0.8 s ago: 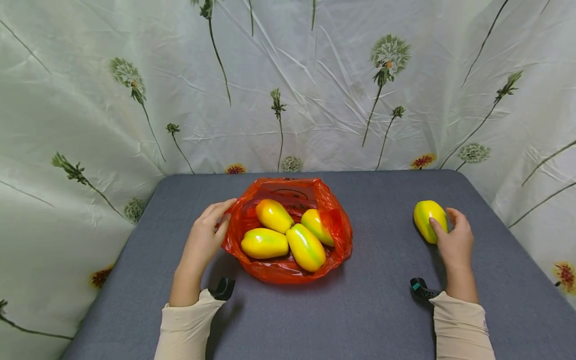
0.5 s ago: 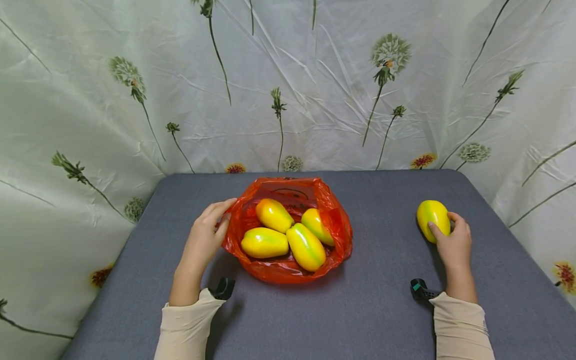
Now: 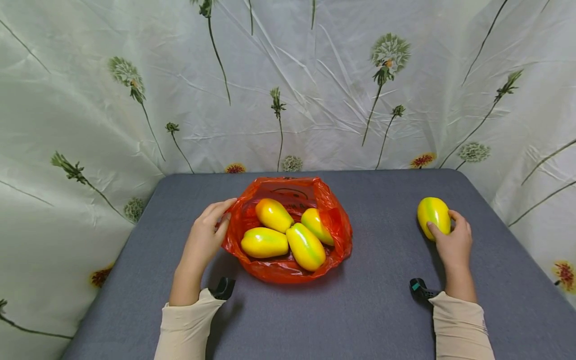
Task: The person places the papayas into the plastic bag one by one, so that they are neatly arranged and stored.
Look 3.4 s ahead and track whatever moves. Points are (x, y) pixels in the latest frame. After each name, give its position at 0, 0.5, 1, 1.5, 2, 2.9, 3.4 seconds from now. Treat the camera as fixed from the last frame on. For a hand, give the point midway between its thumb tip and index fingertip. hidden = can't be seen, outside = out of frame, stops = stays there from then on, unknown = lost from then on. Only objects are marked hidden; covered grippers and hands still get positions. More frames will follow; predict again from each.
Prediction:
yellow-green papaya: (434, 218) (429, 204) (408, 193) (367, 190) (308, 199) (261, 215) (254, 219)
right hand: (443, 218) (436, 204) (415, 196) (372, 196) (310, 204) (258, 214) (263, 213)

